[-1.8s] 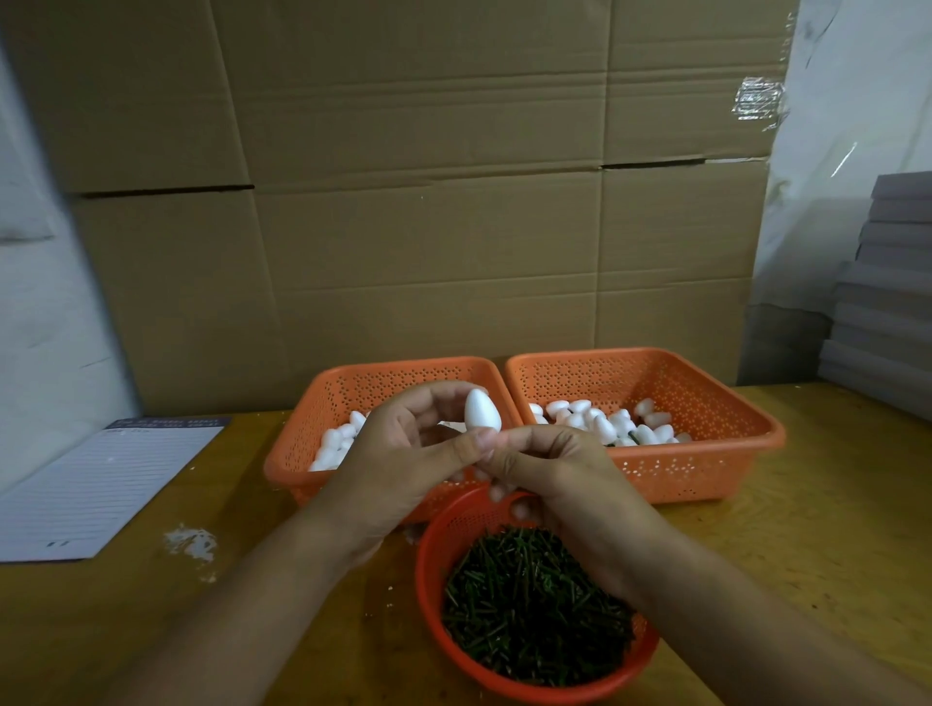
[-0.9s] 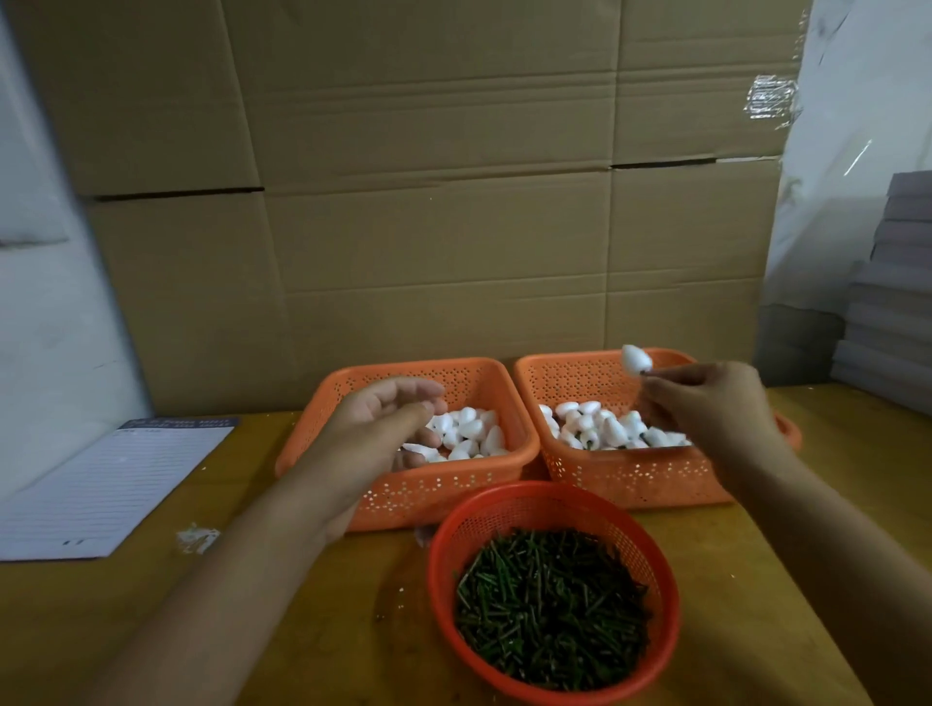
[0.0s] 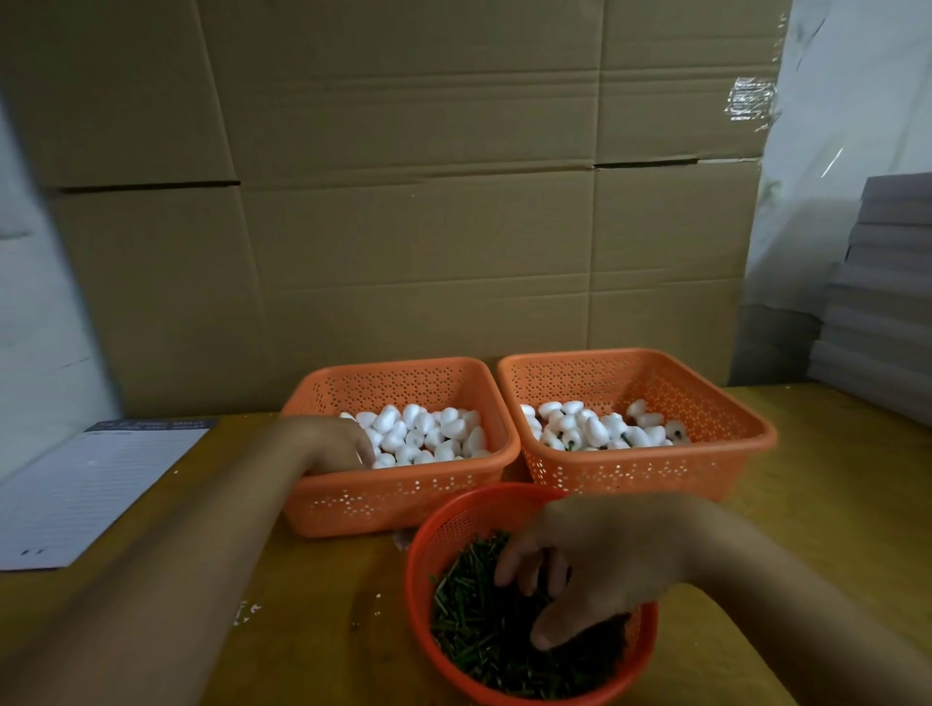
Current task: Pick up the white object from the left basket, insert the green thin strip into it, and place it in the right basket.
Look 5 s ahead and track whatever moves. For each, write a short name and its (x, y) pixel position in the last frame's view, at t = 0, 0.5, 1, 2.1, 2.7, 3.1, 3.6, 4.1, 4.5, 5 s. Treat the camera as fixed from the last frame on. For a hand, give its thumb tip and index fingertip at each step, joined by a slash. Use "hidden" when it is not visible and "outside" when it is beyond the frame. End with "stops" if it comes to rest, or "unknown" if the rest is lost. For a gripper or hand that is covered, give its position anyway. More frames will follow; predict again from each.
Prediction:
white foam bud: hidden (377, 426) (423, 415) (447, 419) (459, 406) (441, 390) (447, 397) (447, 395) (463, 405) (476, 418)
thin green stem: hidden hidden hidden hidden hidden hidden hidden hidden (509, 434) (517, 406)
left hand: (380, 470)/(389, 459) (387, 442)/(409, 409) (465, 437)/(433, 404) (486, 412)/(459, 418) (454, 391)/(476, 397) (428, 361)/(466, 397) (435, 369)/(465, 402) (431, 370)/(466, 396) (452, 411)/(471, 390) (473, 426)/(486, 397)
right hand: (526, 634)/(482, 575) (511, 618)/(477, 565) (509, 618)/(478, 566) (509, 617)/(474, 565) (511, 624)/(474, 567) (509, 624)/(477, 586) (497, 605)/(469, 565) (497, 560)/(495, 553) (518, 446)/(506, 430) (529, 411)/(517, 402)

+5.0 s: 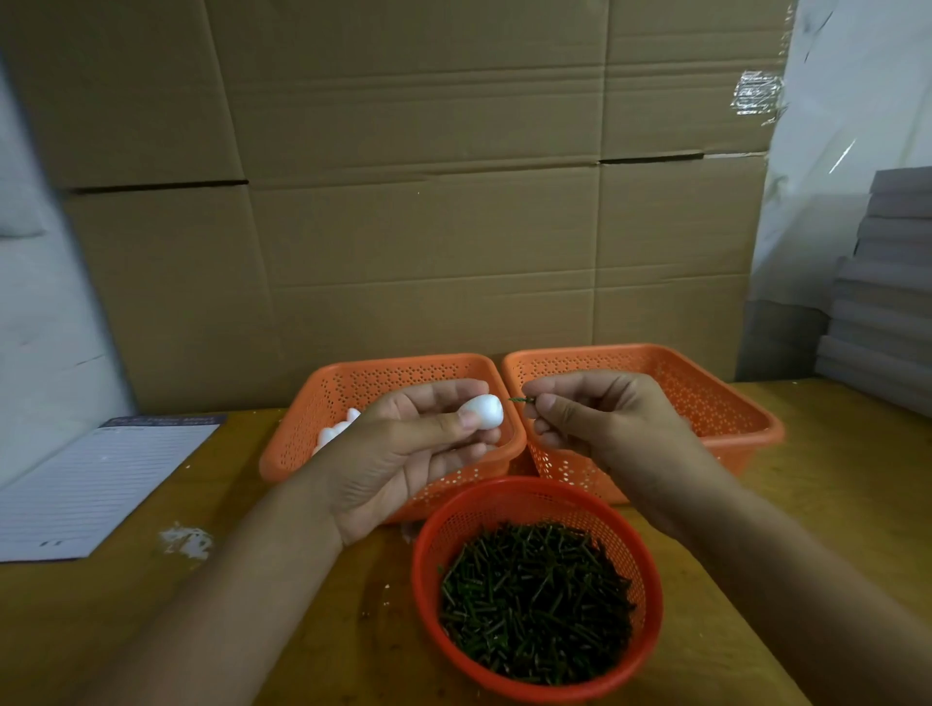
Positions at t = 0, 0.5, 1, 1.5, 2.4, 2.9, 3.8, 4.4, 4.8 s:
white foam bud: (484, 412) (492, 419) (492, 415) (488, 412) (499, 413) (508, 394) (500, 402) (592, 371) hidden
left hand: (481, 419)/(493, 391) (488, 424)/(500, 395) (494, 421)/(499, 394) (485, 419)/(489, 391) (492, 415)/(491, 382) (487, 404)/(487, 374) (488, 412)/(496, 384) (446, 390)/(453, 370) (361, 414)/(368, 423)
right hand: (536, 405)/(524, 396) (527, 417)/(522, 390) (518, 418)/(518, 418) (521, 414)/(517, 428) (496, 446)/(493, 461) (500, 432)/(500, 444) (494, 437)/(495, 453) (604, 381)/(612, 414) (606, 380)/(593, 388)

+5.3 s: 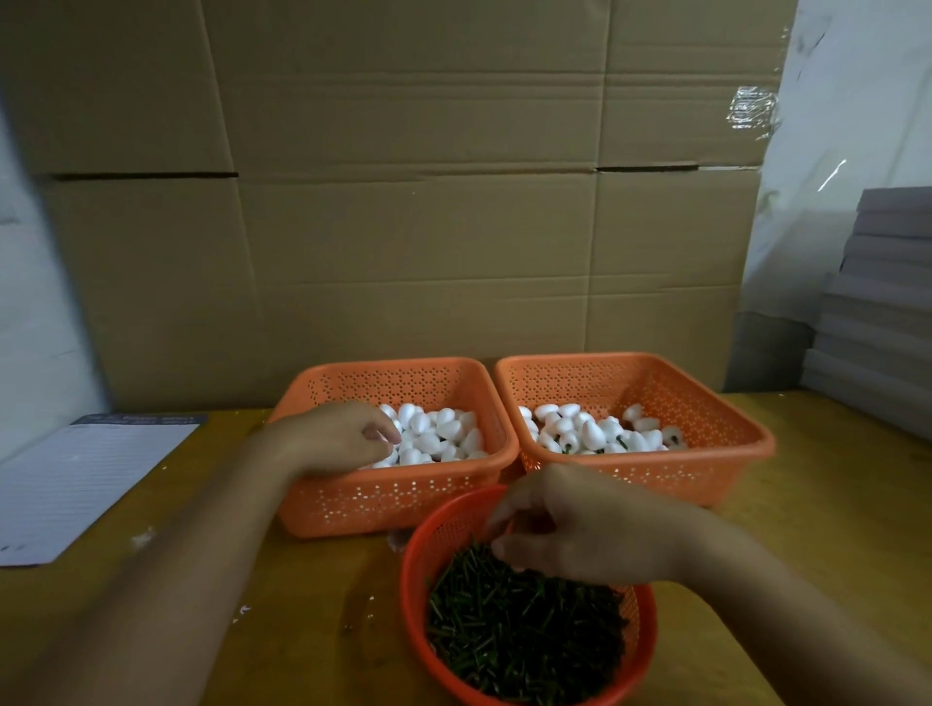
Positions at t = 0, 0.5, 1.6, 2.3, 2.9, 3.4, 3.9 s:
left hand: (390, 447)/(403, 445) (384, 452)/(405, 452) (449, 447)/(473, 398) (470, 454)/(478, 406) (475, 432)/(460, 412) (474, 464)/(478, 420) (473, 461)/(463, 418)
right hand: (493, 539)/(479, 540) (494, 579)/(475, 550) (489, 582)/(467, 546) (487, 579)/(465, 544) (488, 586)/(466, 547) stops

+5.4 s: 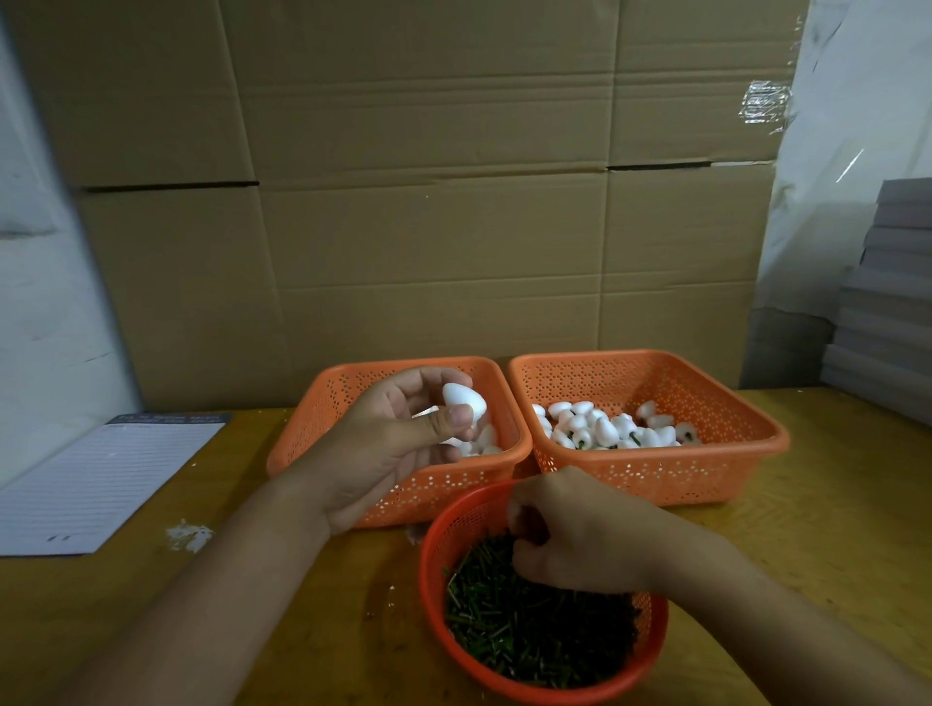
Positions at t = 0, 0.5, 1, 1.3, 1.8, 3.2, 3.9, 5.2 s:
white foam bud: (465, 400) (466, 404) (463, 402) (461, 400) (463, 403) (472, 411) (485, 419) (490, 424)
thin green stem: hidden (508, 427) (520, 426) (512, 444) (525, 451) (521, 407) (514, 412) (515, 420)
left hand: (475, 413)/(478, 386) (468, 413)/(471, 382) (466, 412)/(466, 378) (465, 410)/(464, 379) (467, 413)/(466, 381) (479, 431)/(477, 394) (496, 439)/(490, 401) (504, 446)/(495, 408)
right hand: (514, 549)/(516, 542) (519, 440)/(513, 444) (531, 437)/(505, 419) (522, 454)/(510, 452) (505, 470)/(506, 466) (540, 397)/(532, 410) (528, 404)/(524, 412) (519, 399)/(516, 447)

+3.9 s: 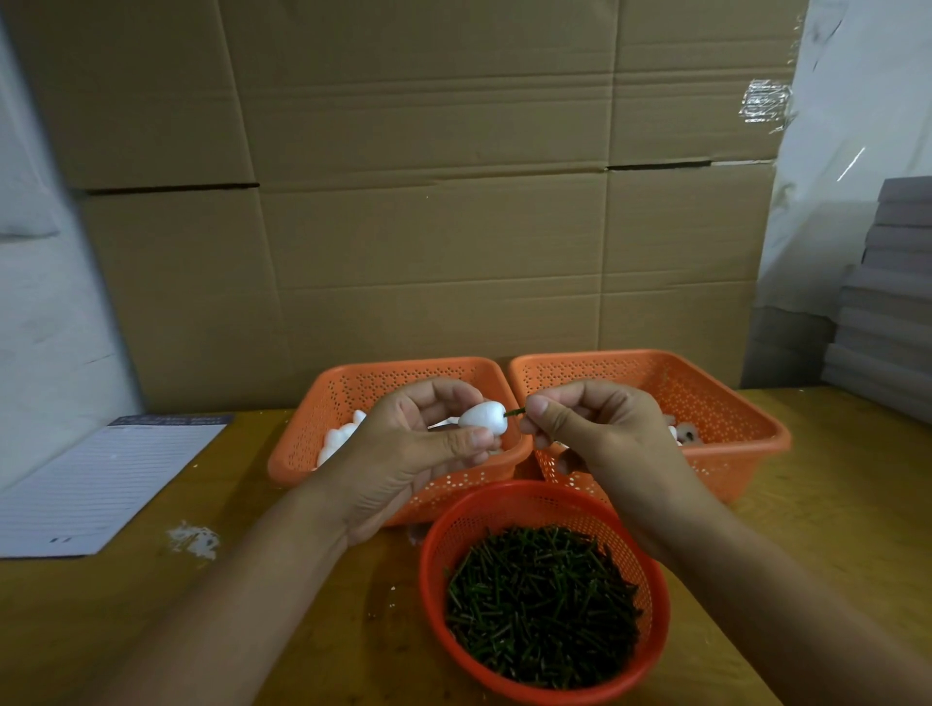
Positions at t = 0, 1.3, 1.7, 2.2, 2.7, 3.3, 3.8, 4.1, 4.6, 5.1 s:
white foam bud: (485, 419) (490, 424) (483, 407) (490, 398) stops
thin green stem: (514, 412) (515, 420) (505, 425) (494, 430) (498, 435) (495, 434) (494, 429) stops
left hand: (496, 439)/(490, 401) (504, 446)/(495, 408) (494, 428)/(482, 384) (480, 407)/(484, 383) (489, 418)/(486, 385) (487, 417)/(495, 387) (493, 417)/(492, 386) (489, 422)/(499, 390) (483, 402)/(489, 382) (484, 396)/(507, 403)
right hand: (528, 404)/(524, 412) (519, 399)/(516, 447) (502, 423)/(498, 450) (491, 441)/(484, 454) (486, 447)/(489, 464) (497, 442)/(489, 470) (497, 433)/(485, 459) (494, 439)/(482, 463) (497, 433)/(486, 465) (499, 440)/(486, 456)

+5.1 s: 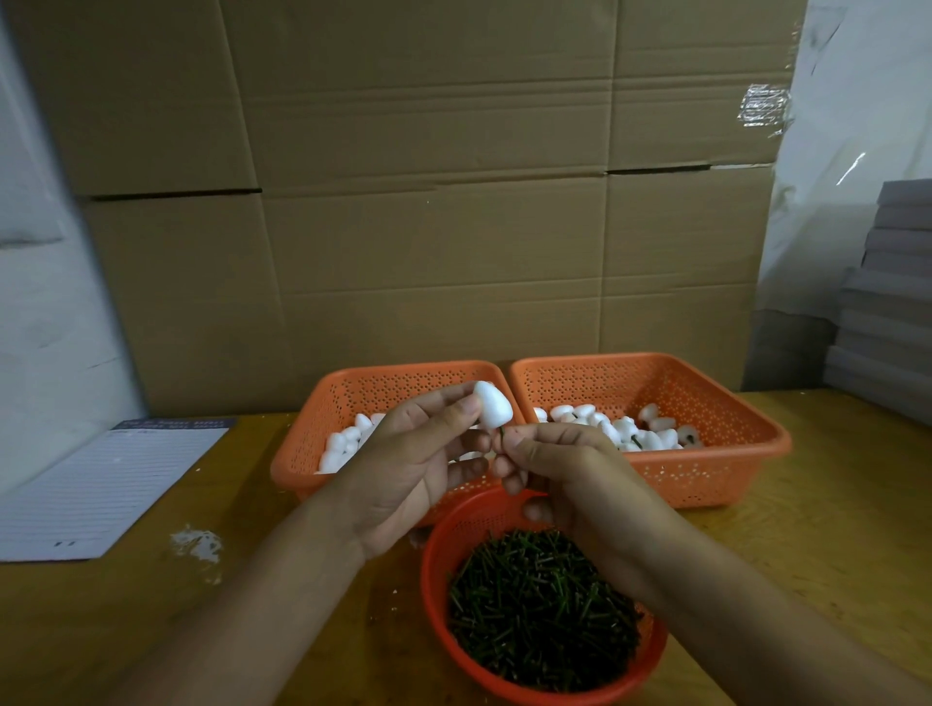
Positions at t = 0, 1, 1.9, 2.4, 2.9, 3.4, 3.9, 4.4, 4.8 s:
white foam bud: hidden hidden hidden hidden hidden hidden (429, 413) (459, 440) (462, 437)
left hand: (484, 400)/(508, 407) (491, 408)/(495, 397) (365, 414)/(374, 405) (392, 470)/(389, 467) (393, 479)/(411, 480) (402, 468)/(413, 454) (451, 430)/(455, 383) (469, 460)/(479, 430) (484, 454)/(475, 423)
right hand: (499, 444)/(486, 460) (508, 434)/(502, 450) (588, 410)/(573, 410) (505, 536)/(493, 527) (495, 545)/(479, 531) (498, 538)/(483, 536) (493, 544)/(476, 539) (495, 546)/(475, 531) (494, 546)/(478, 540)

